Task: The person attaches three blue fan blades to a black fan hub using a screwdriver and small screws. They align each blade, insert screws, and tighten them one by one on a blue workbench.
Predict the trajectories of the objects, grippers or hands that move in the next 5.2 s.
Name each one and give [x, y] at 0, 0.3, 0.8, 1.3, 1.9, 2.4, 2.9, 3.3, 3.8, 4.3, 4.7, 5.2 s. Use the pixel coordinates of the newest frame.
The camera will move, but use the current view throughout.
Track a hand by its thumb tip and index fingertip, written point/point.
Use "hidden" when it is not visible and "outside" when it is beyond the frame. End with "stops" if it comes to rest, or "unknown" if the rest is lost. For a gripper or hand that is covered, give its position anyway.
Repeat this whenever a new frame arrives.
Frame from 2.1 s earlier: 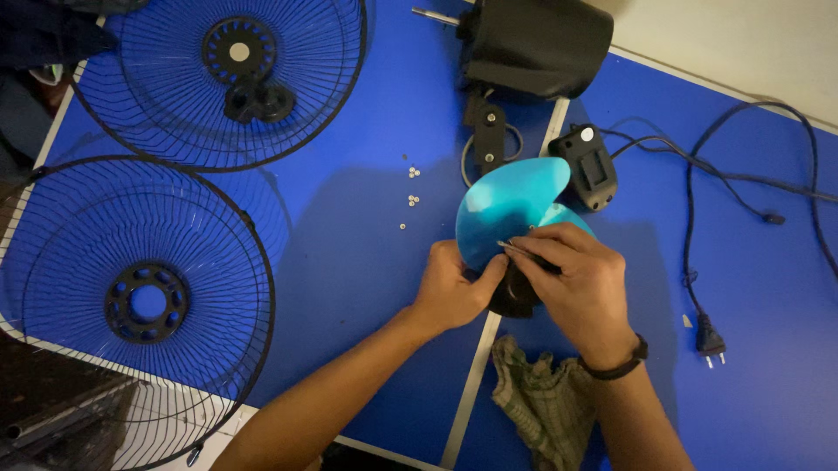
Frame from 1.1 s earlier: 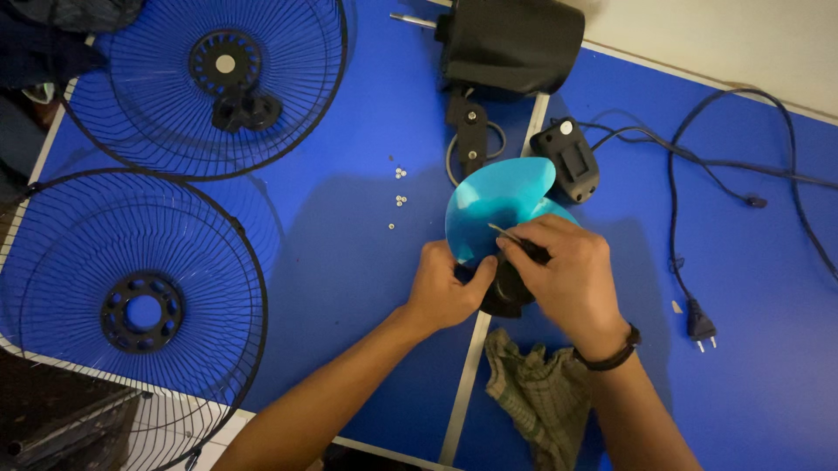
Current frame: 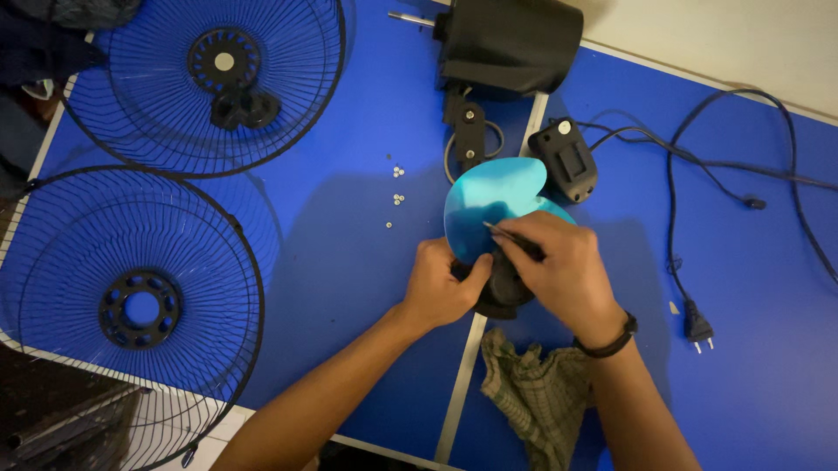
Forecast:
right hand: [498, 239]/[498, 222] [499, 252]/[500, 236] [502, 247]/[496, 229] [497, 241]/[500, 228] [498, 247]/[501, 231] [505, 247]/[501, 231] [499, 240]/[509, 226] [506, 246]/[506, 233] [510, 244]/[517, 218] [506, 250]/[508, 231] stops

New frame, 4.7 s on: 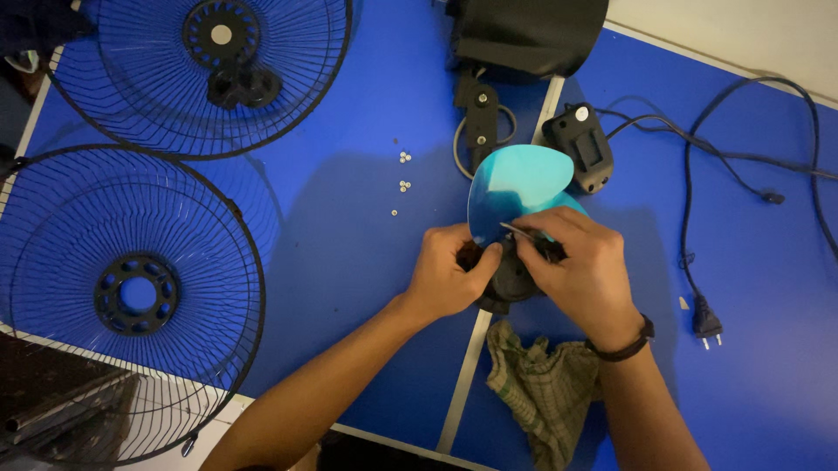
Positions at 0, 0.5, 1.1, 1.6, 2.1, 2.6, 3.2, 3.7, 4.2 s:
left hand: [499, 246]/[500, 249] [496, 245]/[496, 250] [492, 239]/[502, 243] [496, 244]/[501, 246] [497, 243]/[496, 250] [495, 244]/[501, 244] [495, 242]/[502, 242] [496, 241]/[503, 244] [486, 230]/[493, 229]
right hand: [520, 241]/[521, 219] [519, 239]/[522, 223] [520, 230]/[522, 211] [516, 234]/[519, 218] [514, 229]/[520, 220] [516, 229]/[522, 220] [518, 239]/[513, 222] [519, 240]/[517, 226] [537, 237]/[548, 214]

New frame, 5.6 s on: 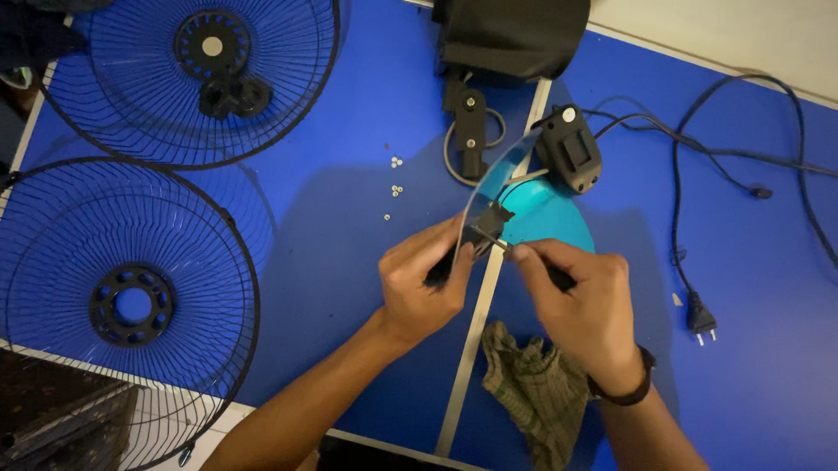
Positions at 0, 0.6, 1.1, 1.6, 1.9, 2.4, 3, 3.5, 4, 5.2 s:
black fan hub with blue blade: [482, 220] [487, 225] [479, 226] [485, 229] [480, 226] [502, 244] [480, 225] [505, 238] [479, 230] [478, 218]
small black-handled screwdriver: [540, 266] [537, 267] [524, 266] [528, 264] [530, 257] [539, 270] [519, 259] [520, 254] [521, 249] [510, 242]
left hand: [467, 240]/[469, 211] [473, 248]/[473, 212] [470, 242]/[468, 208] [474, 250]/[472, 212] [468, 245]/[469, 209] [461, 263]/[480, 225] [472, 243]/[470, 209] [471, 257]/[481, 222] [472, 240]/[469, 206] [465, 236]/[471, 202]
right hand: [520, 250]/[517, 243] [512, 259]/[511, 258] [497, 254]/[510, 245] [492, 270]/[499, 258] [508, 249]/[507, 235] [514, 263]/[502, 272] [497, 257]/[501, 243] [510, 259]/[500, 261] [504, 253]/[503, 239] [495, 240]/[502, 231]

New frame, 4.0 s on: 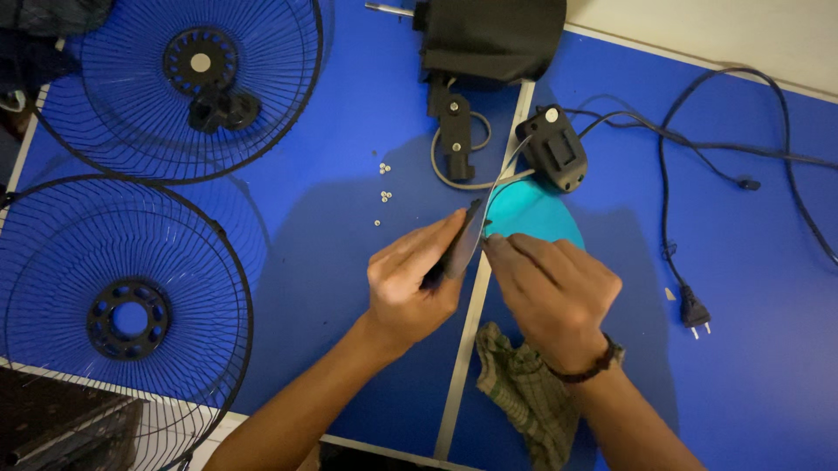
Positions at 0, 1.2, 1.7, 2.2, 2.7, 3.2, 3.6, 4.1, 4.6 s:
black fan hub with blue blade: [469, 232] [467, 219] [493, 224] [475, 230] [365, 176] [348, 166] [410, 179] [458, 197] [458, 202]
small black-handled screwdriver: [511, 250] [500, 243] [530, 251] [515, 273] [461, 209] [400, 223] [510, 185] [513, 201] [480, 215]
left hand: [462, 242]/[457, 208] [455, 238]/[459, 204] [455, 252]/[466, 216] [442, 250]/[450, 214] [325, 178]/[336, 177] [310, 174]/[331, 156] [368, 195]/[380, 184] [431, 214]/[445, 197] [438, 220]/[454, 196]
right hand: [495, 254]/[492, 240] [485, 241]/[492, 232] [501, 246]/[496, 257] [501, 241]/[485, 274] [435, 211]/[444, 218] [388, 223]/[390, 214] [478, 170]/[483, 159] [484, 185]/[484, 174] [452, 210]/[454, 191]

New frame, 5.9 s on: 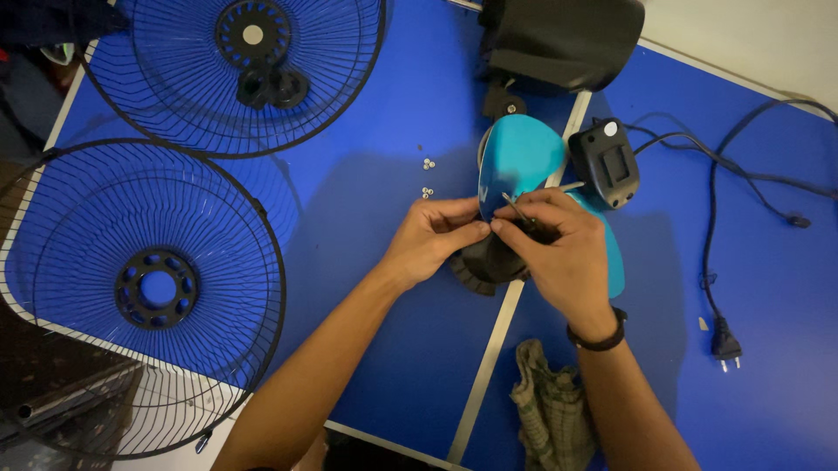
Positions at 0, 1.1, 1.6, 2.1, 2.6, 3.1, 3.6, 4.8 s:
small black-handled screwdriver: [529, 221] [526, 227] [520, 230] [521, 227] [517, 225] [525, 222] [528, 223] [550, 214]
right hand: [498, 227]/[501, 209] [503, 226]/[506, 216] [501, 226]/[508, 214] [500, 225]/[505, 211] [496, 220]/[508, 216] [502, 226]/[507, 213] [504, 230]/[508, 219] [534, 222]/[527, 214]

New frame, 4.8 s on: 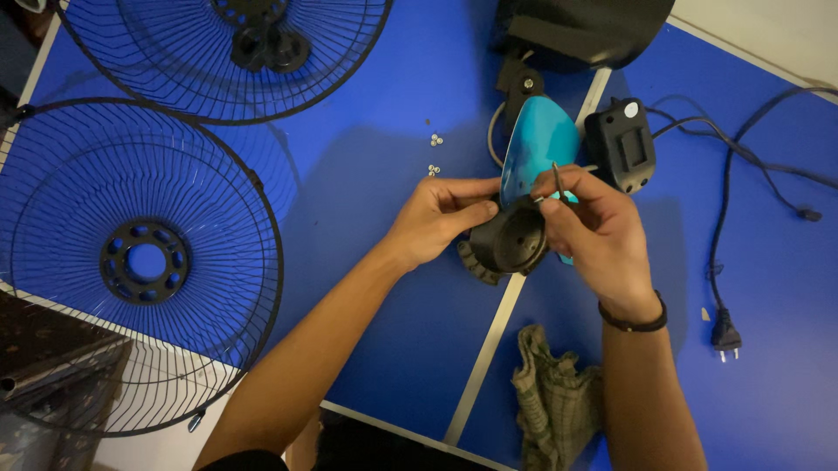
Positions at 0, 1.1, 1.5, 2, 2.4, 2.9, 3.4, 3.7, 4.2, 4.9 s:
small black-handled screwdriver: [563, 196] [539, 203] [534, 210] [531, 218] [526, 221] [545, 208] [527, 214] [531, 211] [541, 207] [549, 216]
right hand: [546, 204]/[539, 195] [517, 197]/[526, 188] [512, 201]/[521, 196] [509, 205]/[521, 202] [509, 213]/[513, 202] [510, 210]/[518, 202] [509, 211]/[514, 195] [510, 207]/[518, 196] [513, 207]/[523, 201] [534, 214]/[520, 184]

